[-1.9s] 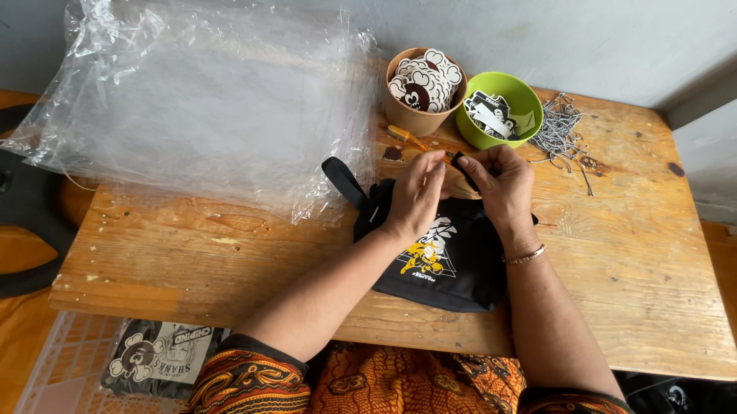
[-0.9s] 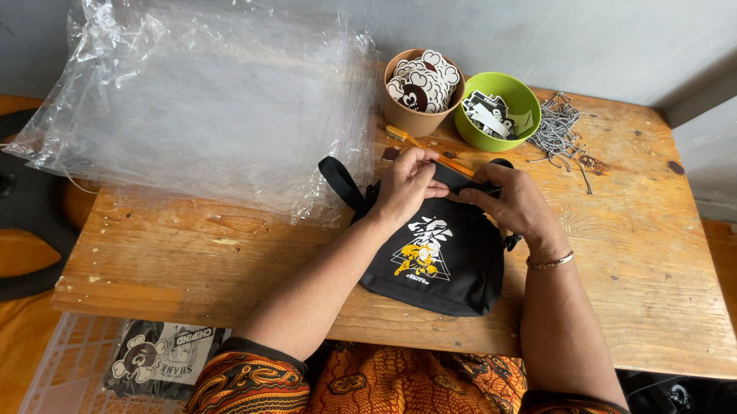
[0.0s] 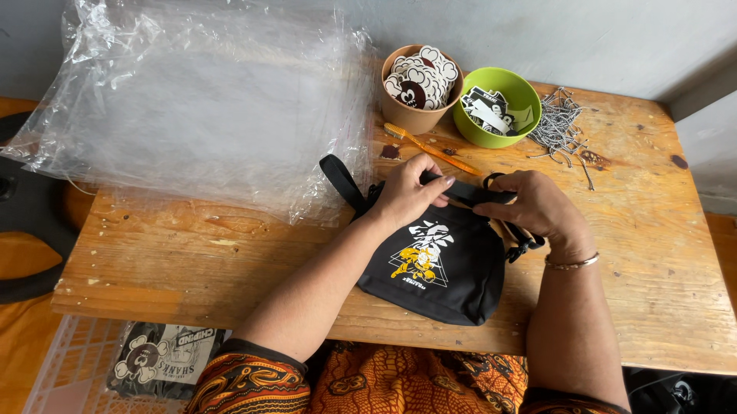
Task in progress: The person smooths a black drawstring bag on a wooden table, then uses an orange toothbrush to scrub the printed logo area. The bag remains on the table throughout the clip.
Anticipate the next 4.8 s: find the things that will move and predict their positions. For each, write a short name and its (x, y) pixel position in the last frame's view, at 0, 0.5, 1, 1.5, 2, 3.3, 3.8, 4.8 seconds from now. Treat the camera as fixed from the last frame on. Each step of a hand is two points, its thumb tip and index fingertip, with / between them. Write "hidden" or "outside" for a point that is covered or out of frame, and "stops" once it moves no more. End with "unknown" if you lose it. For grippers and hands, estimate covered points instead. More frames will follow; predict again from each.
left hand: (450, 179)/(443, 180) (462, 197)/(430, 192) (448, 197)/(439, 188) (429, 181)/(440, 171) (430, 183)/(440, 165) (465, 214)/(458, 208) (465, 209)/(455, 205) (460, 196)/(472, 175)
right hand: (481, 211)/(488, 204) (480, 218)/(483, 201) (483, 214)/(486, 194) (486, 218)/(488, 205) (478, 209)/(472, 199) (500, 224)/(515, 217) (544, 182)/(547, 173) (551, 180)/(551, 177)

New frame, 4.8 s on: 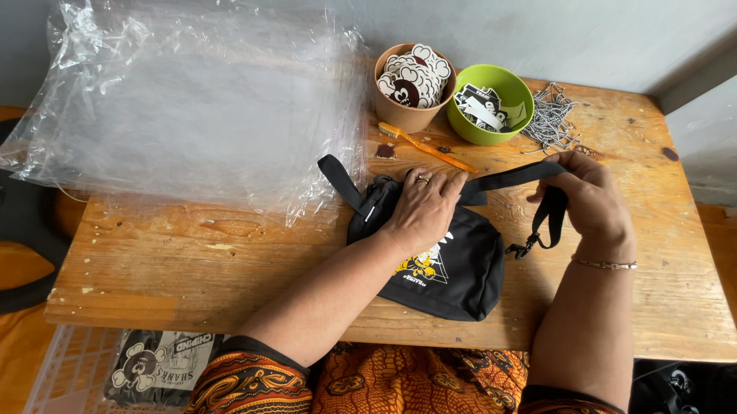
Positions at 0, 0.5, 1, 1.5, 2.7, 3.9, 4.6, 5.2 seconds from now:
left hand: (456, 193)/(467, 172) (460, 202)/(479, 166) (469, 215)/(481, 174) (468, 215)/(481, 177) (491, 222)/(466, 209) (471, 201)/(451, 203) (459, 223)/(462, 180) (469, 201)/(448, 203)
right hand: (545, 175)/(545, 172) (530, 183)/(534, 187) (540, 161)/(550, 158) (535, 199)/(526, 181) (468, 191)/(470, 192) (484, 234)/(487, 206) (514, 192)/(508, 179) (546, 164)/(531, 170)

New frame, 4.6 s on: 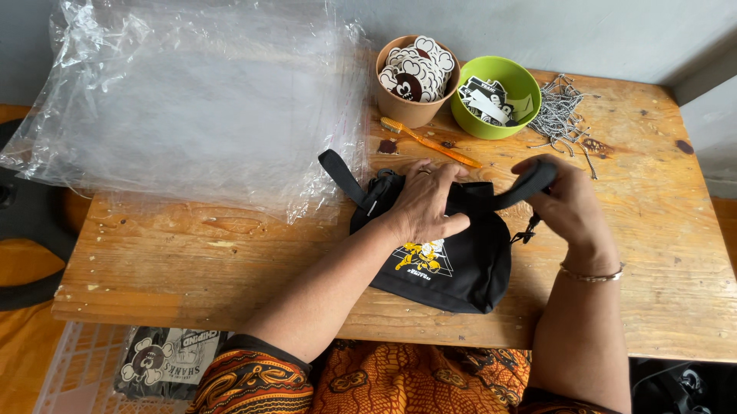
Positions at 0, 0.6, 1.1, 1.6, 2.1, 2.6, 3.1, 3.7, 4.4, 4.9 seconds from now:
left hand: (463, 220)/(467, 176) (474, 197)/(452, 200) (473, 187)/(458, 175) (453, 199)/(494, 176) (479, 214)/(493, 186) (486, 213)/(479, 203) (494, 189)/(467, 181) (471, 176)/(457, 190) (464, 179)/(447, 177) (448, 153)/(429, 138)
right hand: (521, 187)/(514, 174) (553, 158)/(538, 164) (559, 184)/(541, 173) (591, 161)/(583, 155) (550, 160)/(552, 147) (451, 176)/(452, 162) (463, 170)/(465, 161) (492, 219)/(495, 205) (465, 207)/(471, 156) (463, 199)/(461, 169)

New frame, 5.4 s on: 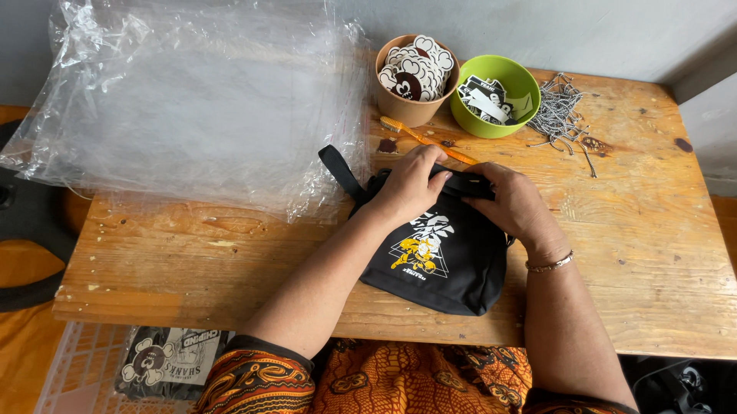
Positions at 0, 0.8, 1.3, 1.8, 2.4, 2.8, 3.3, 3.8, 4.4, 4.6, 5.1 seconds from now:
black printed bag with strap: (430, 241) (425, 244) (424, 244) (427, 248) (429, 250) (431, 258) (431, 265) (434, 268) (435, 268) (436, 267) (430, 272)
left hand: (448, 173)/(445, 156) (445, 184)/(449, 167) (447, 180)/(453, 169) (445, 197)/(436, 167) (434, 210)/(432, 205) (441, 221)/(445, 217) (455, 242)/(457, 238) (461, 240)/(473, 239) (471, 236)/(465, 230) (470, 235)/(465, 226) (462, 234)/(463, 179)
right hand: (468, 203)/(465, 169) (457, 208)/(463, 179) (456, 214)/(460, 189) (456, 212)/(461, 198) (459, 206)/(464, 194) (455, 207)/(455, 191) (463, 212)/(461, 196) (461, 206)/(461, 194) (462, 213)/(459, 202) (465, 214)/(463, 205) (463, 227)/(465, 218)

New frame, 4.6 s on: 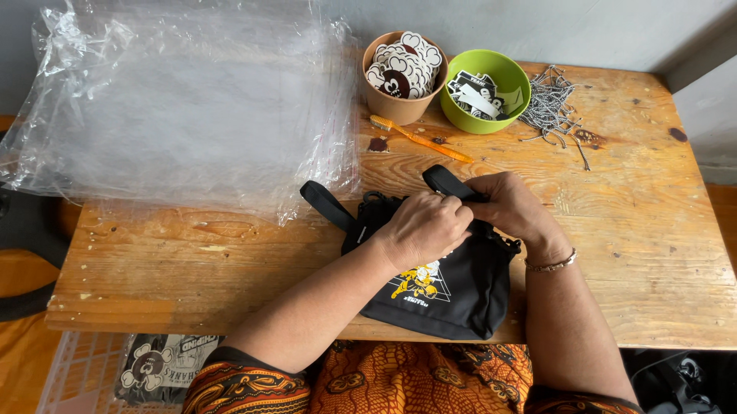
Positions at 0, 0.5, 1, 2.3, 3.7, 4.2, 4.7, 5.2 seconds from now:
black printed bag with strap: (430, 266) (423, 271) (418, 264) (430, 234) (422, 235) (423, 238) (422, 241) (431, 245)
left hand: (463, 233)/(457, 224) (453, 232)/(453, 176) (435, 200)/(418, 196) (419, 167)/(415, 166) (415, 167)/(409, 173) (414, 169)/(413, 165) (422, 171)/(413, 168) (447, 216)/(433, 197)
right hand: (458, 212)/(456, 202) (456, 225)/(458, 216) (446, 248)/(447, 201) (443, 180)/(449, 156) (434, 193)/(442, 187) (456, 214)/(456, 192) (449, 191)/(449, 178) (450, 190)/(449, 178)

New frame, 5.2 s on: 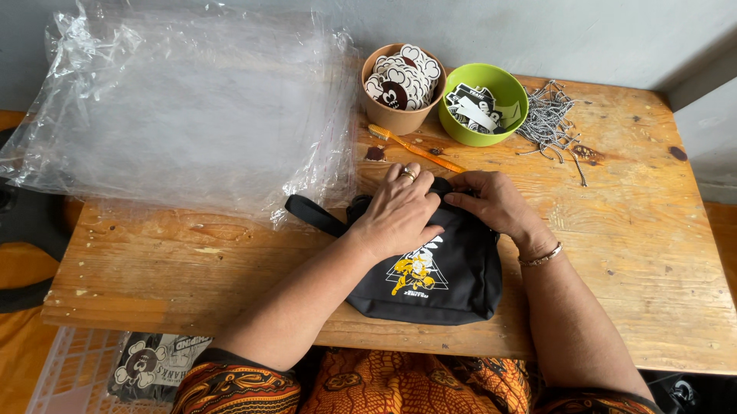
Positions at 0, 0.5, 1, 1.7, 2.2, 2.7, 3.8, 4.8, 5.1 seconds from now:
black printed bag with strap: (423, 255) (427, 258) (428, 258) (430, 264) (423, 268) (415, 278) (422, 266) (421, 280) (422, 260)
left hand: (439, 228)/(426, 208) (450, 231)/(427, 207) (449, 229)/(429, 211) (456, 225)/(444, 215) (448, 223)/(423, 212) (413, 212)/(416, 209) (418, 203)/(422, 190) (393, 205)/(401, 196) (392, 200)/(401, 188)
right hand: (444, 201)/(444, 189) (446, 202)/(444, 188) (445, 203)/(443, 191) (449, 216)/(446, 208) (444, 215)/(449, 195) (441, 241)/(443, 222) (434, 213)/(445, 201) (430, 248)/(437, 208) (430, 225)/(440, 211)

